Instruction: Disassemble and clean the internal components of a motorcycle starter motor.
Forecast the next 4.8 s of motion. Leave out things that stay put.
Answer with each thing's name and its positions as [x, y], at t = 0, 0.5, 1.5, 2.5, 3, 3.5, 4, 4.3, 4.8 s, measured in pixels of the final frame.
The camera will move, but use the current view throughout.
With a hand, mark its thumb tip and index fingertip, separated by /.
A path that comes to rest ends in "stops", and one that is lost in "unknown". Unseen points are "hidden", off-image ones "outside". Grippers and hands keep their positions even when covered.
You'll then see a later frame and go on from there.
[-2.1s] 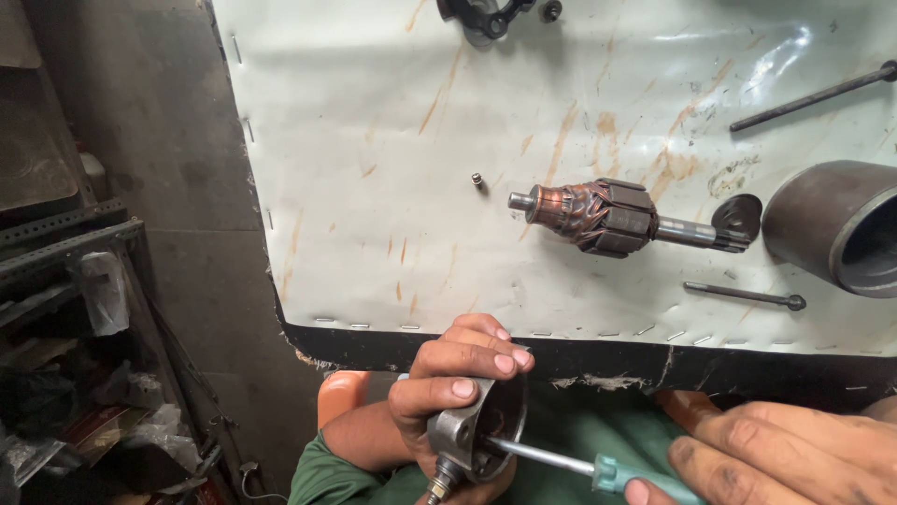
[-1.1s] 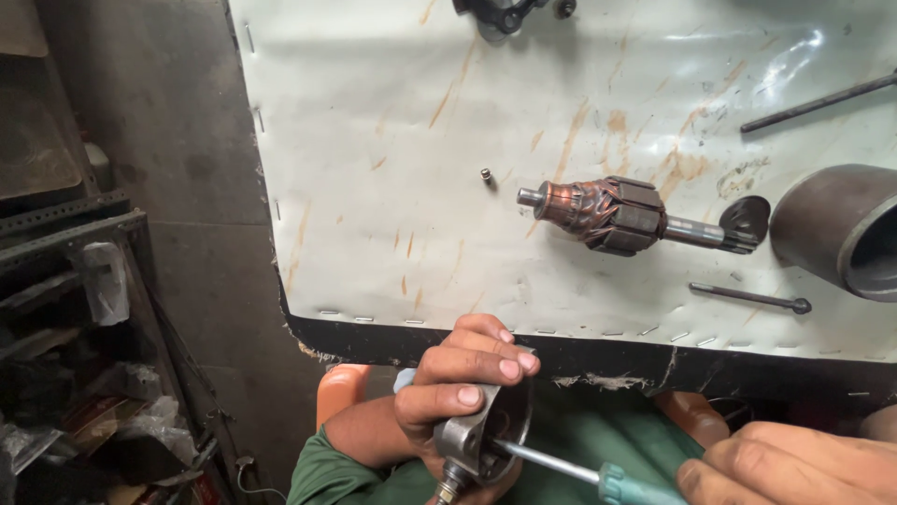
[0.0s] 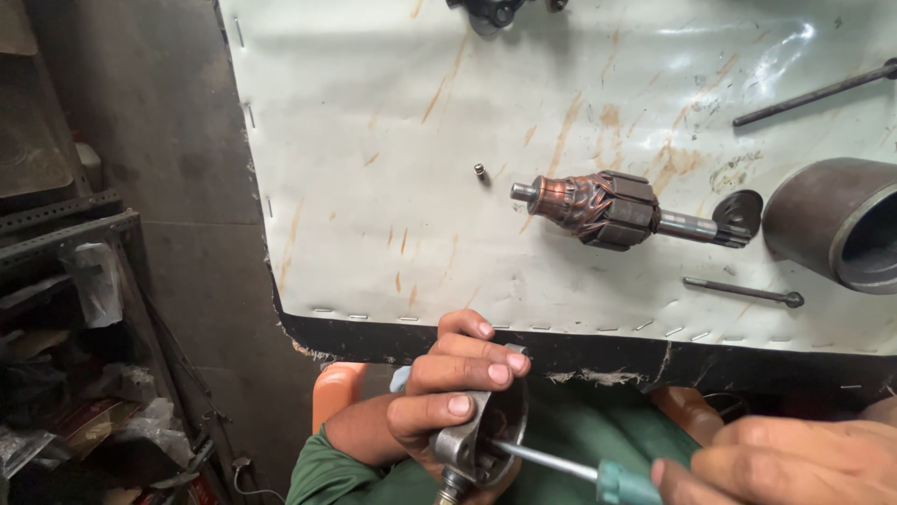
grey starter motor end cap: [484, 438] [473, 427] [478, 425] [471, 401] [475, 385] [445, 379] [455, 382] [451, 374] [400, 341]
green-handled screwdriver: [608, 481] [600, 473] [607, 461] [675, 499] [659, 441] outside outside outside [637, 389]
left hand: [499, 494]/[457, 400] outside/[452, 395] outside/[452, 393] outside/[436, 317] outside/[446, 297] [270, 413]/[436, 324] [286, 438]/[445, 318] [293, 447]/[438, 309] [241, 368]/[386, 280]
right hand: [682, 471]/[680, 459] [679, 484]/[667, 459] [662, 474]/[681, 440] outside/[726, 473] [684, 462]/[699, 443] outside outside/[684, 501] outside [678, 419]/[679, 394]

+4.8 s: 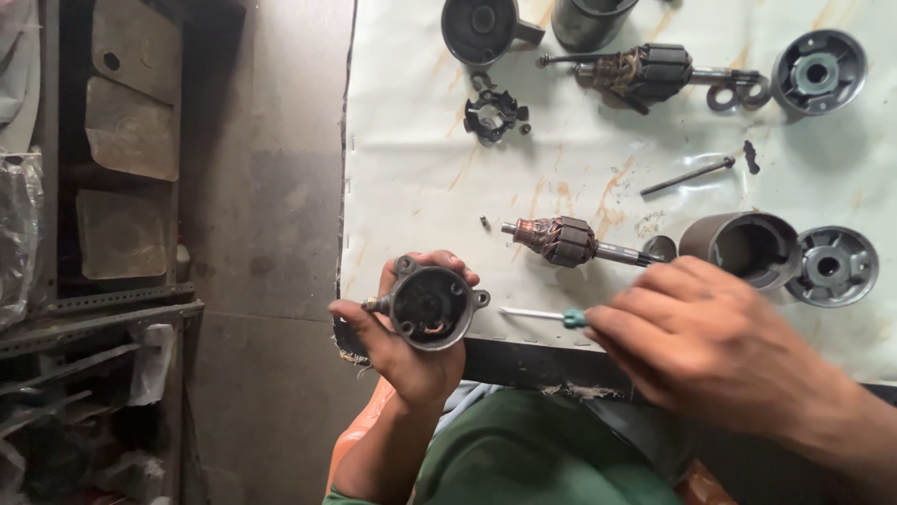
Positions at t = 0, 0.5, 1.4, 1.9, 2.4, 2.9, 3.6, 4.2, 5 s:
grey starter motor end cap: [430, 306] [450, 307] [436, 318] [432, 313] [435, 312] [429, 306] [372, 313] [422, 367] [447, 365]
green-handled screwdriver: [573, 318] [499, 280] [499, 280] [499, 280] [499, 280] [499, 280] [499, 280] [530, 298] [570, 422]
small carbon brush with copper lead: hidden hidden hidden hidden hidden [452, 296] [481, 288] [484, 274] [484, 274]
left hand: [332, 310]/[426, 265] [352, 316]/[440, 263] [353, 330]/[439, 273] [342, 322]/[428, 266] [349, 320]/[435, 266] [339, 311]/[420, 261] [276, 314]/[356, 271] [342, 319]/[436, 332] [364, 317]/[463, 331]
right hand: [604, 346]/[597, 319] [490, 361]/[484, 341] [468, 334]/[465, 324] [456, 337]/[453, 323] [452, 320]/[450, 316] [461, 301]/[451, 295] [468, 300]/[476, 288] [562, 306]/[570, 284] [675, 442]/[698, 391]

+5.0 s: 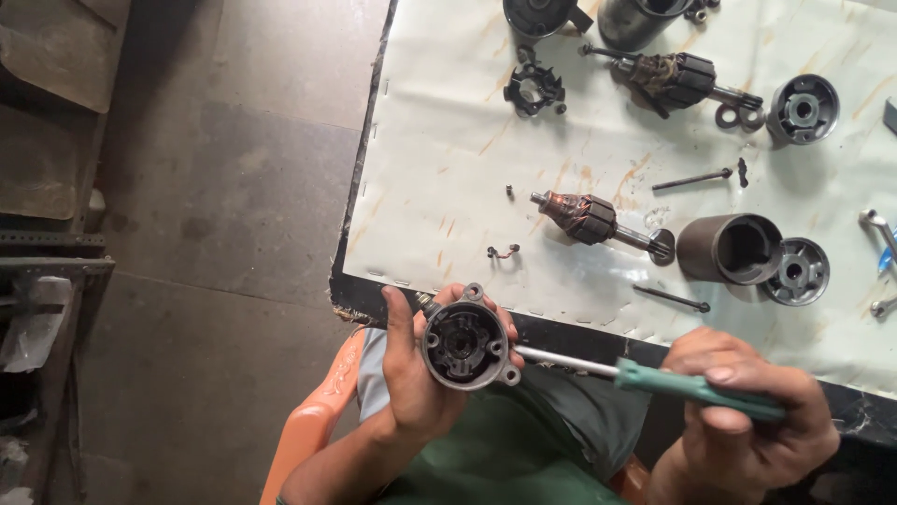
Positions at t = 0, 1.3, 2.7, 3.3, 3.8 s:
grey starter motor end cap: [464, 344] [478, 353] [419, 299] [426, 256] [428, 265]
green-handled screwdriver: [631, 375] [613, 373] [651, 306] [675, 316] [675, 316]
left hand: [380, 290]/[481, 311] [389, 309]/[486, 314] [318, 267]/[430, 259] [371, 214]/[426, 214] [355, 222]/[434, 222]
right hand: [706, 403]/[720, 360] [584, 381]/[589, 358] [602, 286]/[610, 264] [595, 329]/[576, 291] [663, 325]/[686, 298]

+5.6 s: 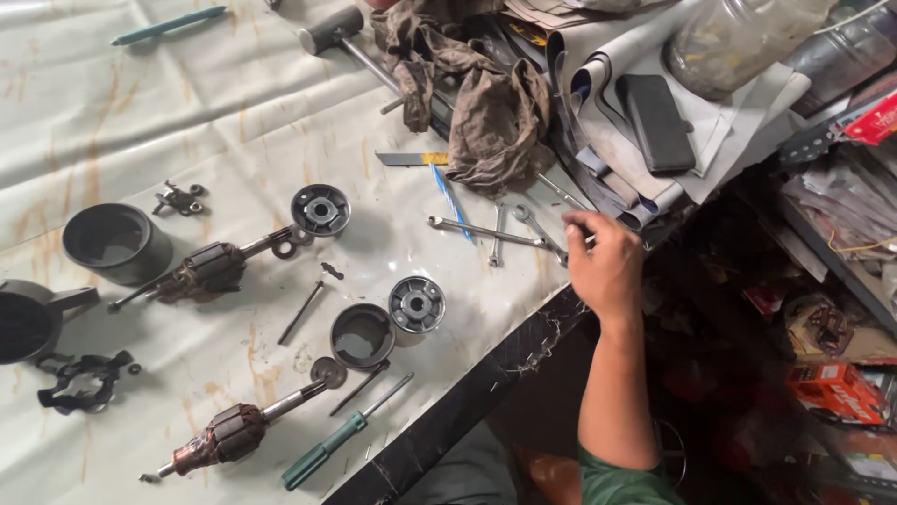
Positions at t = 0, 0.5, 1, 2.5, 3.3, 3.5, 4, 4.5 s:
open-ended steel spanner: [540, 233] [555, 225] hidden outside outside outside outside outside
right hand: [568, 227]/[565, 215] [545, 233]/[560, 228] unknown

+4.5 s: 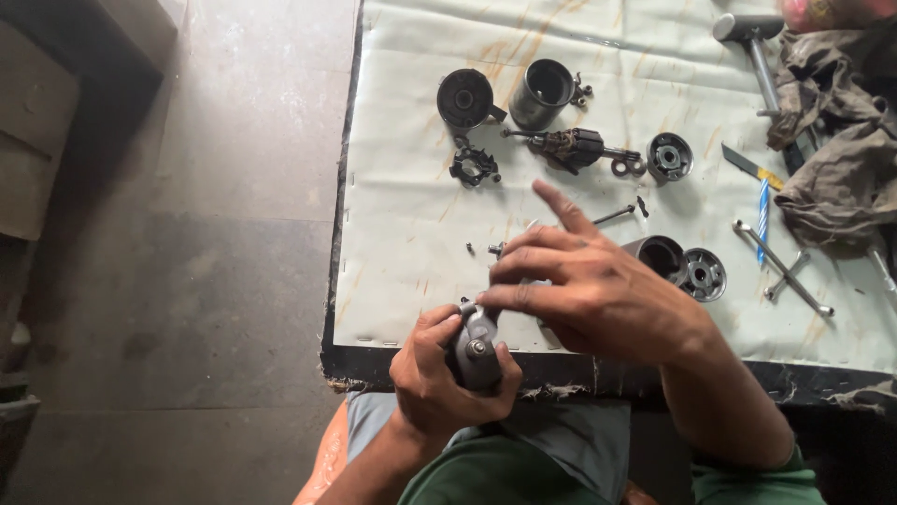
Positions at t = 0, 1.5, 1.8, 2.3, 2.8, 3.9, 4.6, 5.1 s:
grey starter motor end cap: [476, 352] [498, 357] [499, 354] [496, 352] [493, 352] [495, 360] stops
open-ended steel spanner: [527, 281] [544, 307] [549, 348] [543, 349] [544, 341] [562, 345] stops
small terminal nut: [478, 346] [508, 352] [513, 345] [514, 349] [512, 351] [515, 358] [516, 364] [515, 365]
left hand: [503, 342]/[452, 318] [539, 360]/[473, 330] [536, 356]/[474, 326] [531, 361]/[474, 326] [531, 365]/[472, 328] [530, 370]/[474, 334] [528, 374]/[477, 337] [531, 378]/[478, 338]
right hand: [520, 300]/[482, 299] [561, 338]/[542, 308] [519, 362]/[530, 329] [509, 373]/[515, 330] [507, 376]/[515, 335] [517, 374]/[508, 340] [514, 387]/[517, 349] [516, 385]/[519, 349]

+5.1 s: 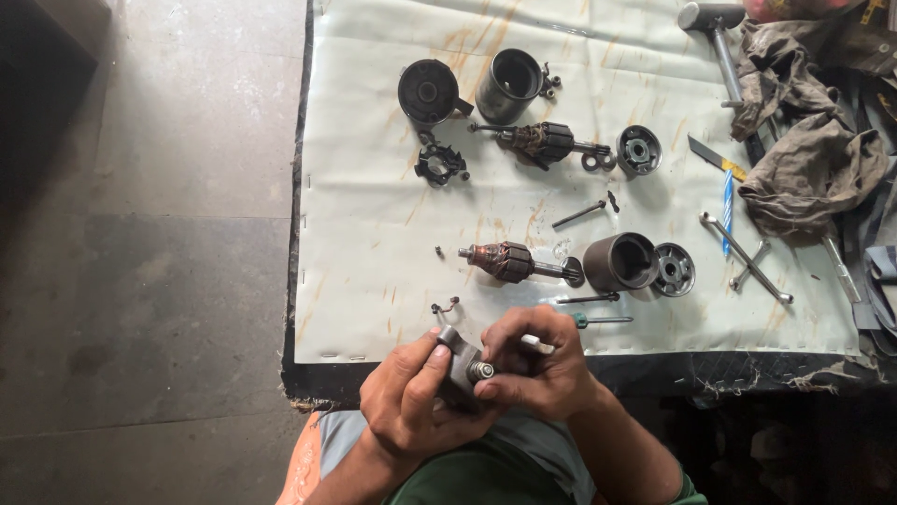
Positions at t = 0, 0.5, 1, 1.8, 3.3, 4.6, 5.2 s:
open-ended steel spanner: [537, 344] [541, 349] [546, 346] [536, 350] [549, 365] [535, 346] [586, 304]
small terminal nut: [484, 370] [483, 370] [481, 371] [487, 373] [489, 370] [487, 364] [532, 326]
right hand: [486, 391]/[487, 353] [485, 385]/[485, 355] [491, 380]/[491, 356] [483, 399]/[487, 353] [498, 381]/[478, 356] [488, 392]/[486, 342] [536, 343]/[530, 316]

